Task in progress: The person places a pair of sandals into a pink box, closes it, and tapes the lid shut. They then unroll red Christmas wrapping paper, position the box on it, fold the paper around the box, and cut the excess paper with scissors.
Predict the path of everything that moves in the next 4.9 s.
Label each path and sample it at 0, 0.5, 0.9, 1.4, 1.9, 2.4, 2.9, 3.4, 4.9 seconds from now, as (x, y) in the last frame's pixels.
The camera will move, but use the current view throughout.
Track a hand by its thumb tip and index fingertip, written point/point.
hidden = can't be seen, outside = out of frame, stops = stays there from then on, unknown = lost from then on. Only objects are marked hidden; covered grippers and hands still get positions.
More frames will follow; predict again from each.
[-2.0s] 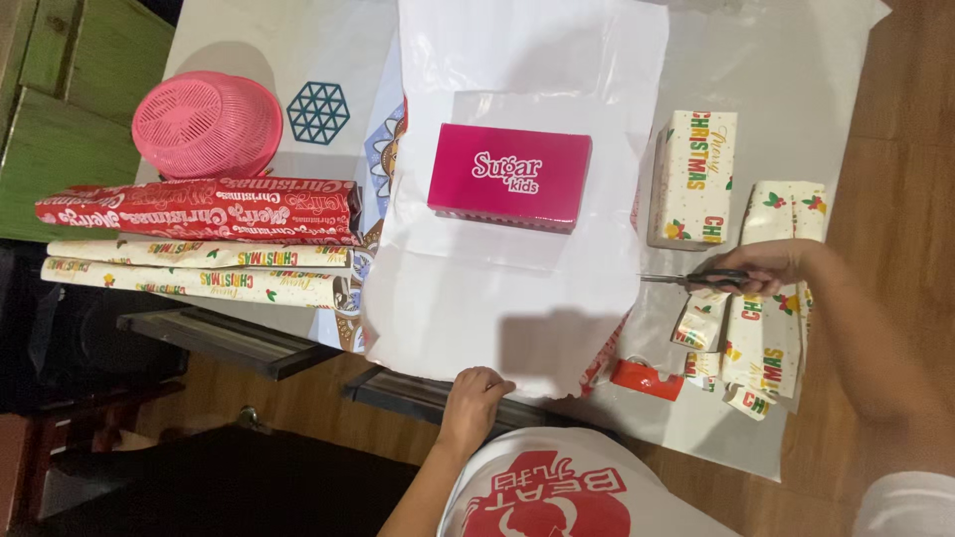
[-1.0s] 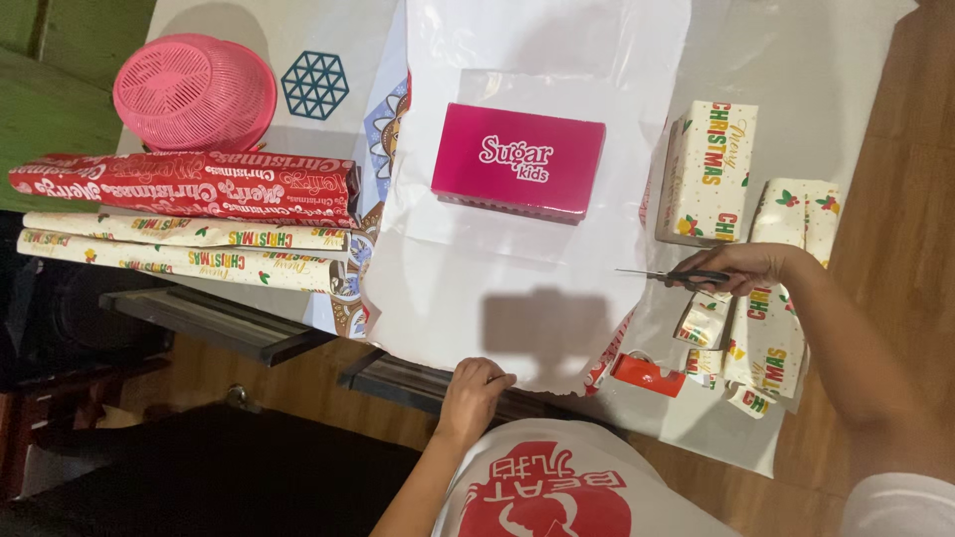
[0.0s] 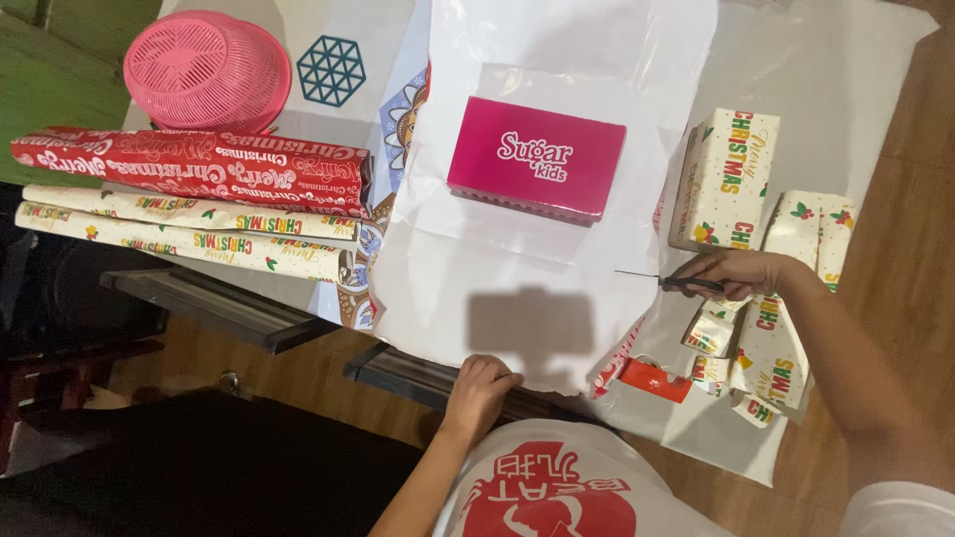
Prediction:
black-handled scissors: (670, 280) (663, 277) (657, 270) (657, 268) (664, 274) (635, 269) (642, 256) (623, 258) (594, 260)
left hand: (502, 386)/(518, 379) (504, 388)/(518, 380) (505, 382)/(518, 377) (503, 386)/(517, 377) (505, 388)/(516, 382) (545, 414)/(540, 354) (601, 386)/(624, 352) (604, 388)/(630, 358) (603, 398)/(634, 372)
right hand: (690, 289)/(672, 288) (678, 282)/(667, 287) (664, 271)/(666, 282) (666, 273)/(668, 283) (669, 277)/(663, 284) (649, 269)/(639, 281) (653, 264)/(639, 269) (635, 259)/(619, 265) (603, 266)/(592, 266)

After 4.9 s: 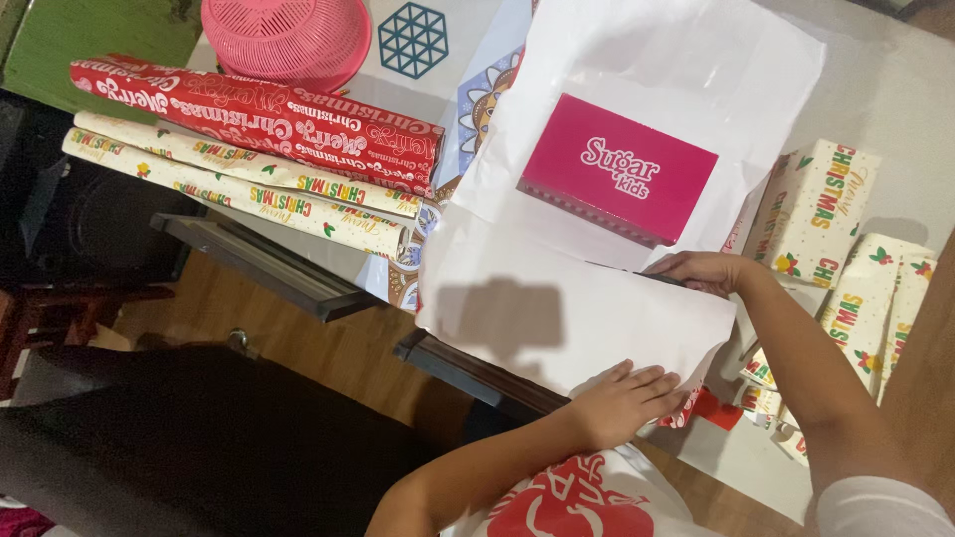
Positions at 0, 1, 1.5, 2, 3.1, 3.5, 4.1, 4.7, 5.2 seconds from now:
black-handled scissors: (646, 274) (622, 269) (617, 267) (607, 262) (585, 255) (584, 255) (574, 254) (560, 251) (552, 248)
left hand: (645, 417)/(681, 396) (652, 421)/(691, 396) (653, 419)/(694, 399) (657, 419)/(693, 401) (656, 420)/(694, 406) (660, 421)/(696, 408) (663, 432)/(698, 418) (663, 433)/(704, 418) (666, 436)/(707, 423)
right hand: (655, 282)/(641, 280) (635, 274)/(621, 276) (624, 272)/(613, 276) (617, 266)/(604, 269) (592, 259)/(588, 260) (592, 260)/(586, 260) (582, 257)/(577, 259) (566, 255)/(561, 256) (560, 251)/(553, 250)

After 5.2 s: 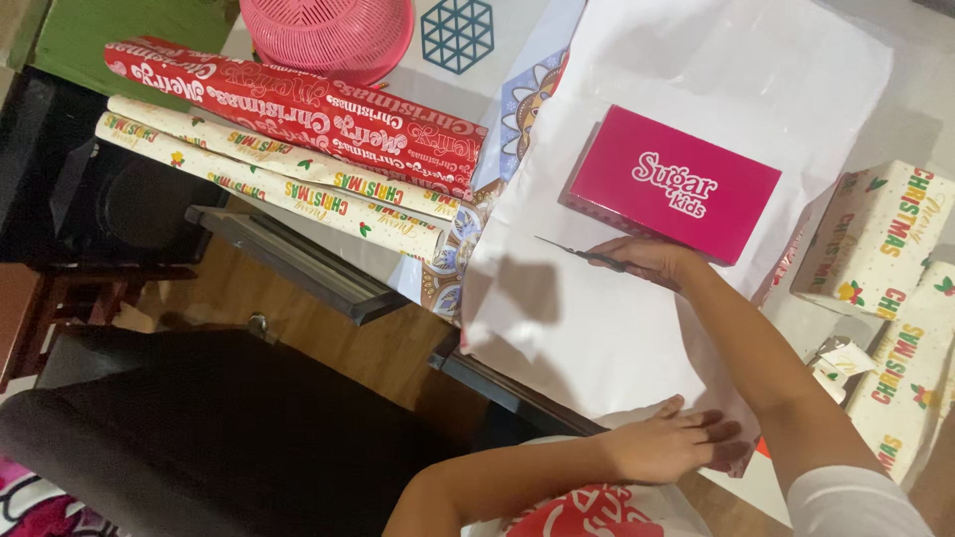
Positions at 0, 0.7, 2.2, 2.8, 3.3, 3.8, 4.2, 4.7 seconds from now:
black-handled scissors: (586, 257) (576, 253) (549, 245) (541, 244) (535, 243) (563, 226) (735, 304) (754, 334)
red Christmas wrapping paper piece with white back: (600, 339) (599, 341) (600, 344) (599, 344) (599, 341) (619, 345) (663, 285) (569, 163)
left hand: (696, 459)/(741, 449) (697, 461)/(747, 451) (698, 475)/(737, 469) (697, 476)/(729, 475) (693, 475)/(723, 478) (674, 440)/(697, 429) (580, 276)/(582, 262) (437, 162)/(418, 128)
right hand: (595, 261)/(586, 258) (582, 258)/(570, 256) (561, 250)/(546, 250) (548, 247)/(535, 251) (543, 252)/(533, 251) (587, 243)/(576, 225) (742, 314)/(736, 296) (758, 349)/(765, 335)

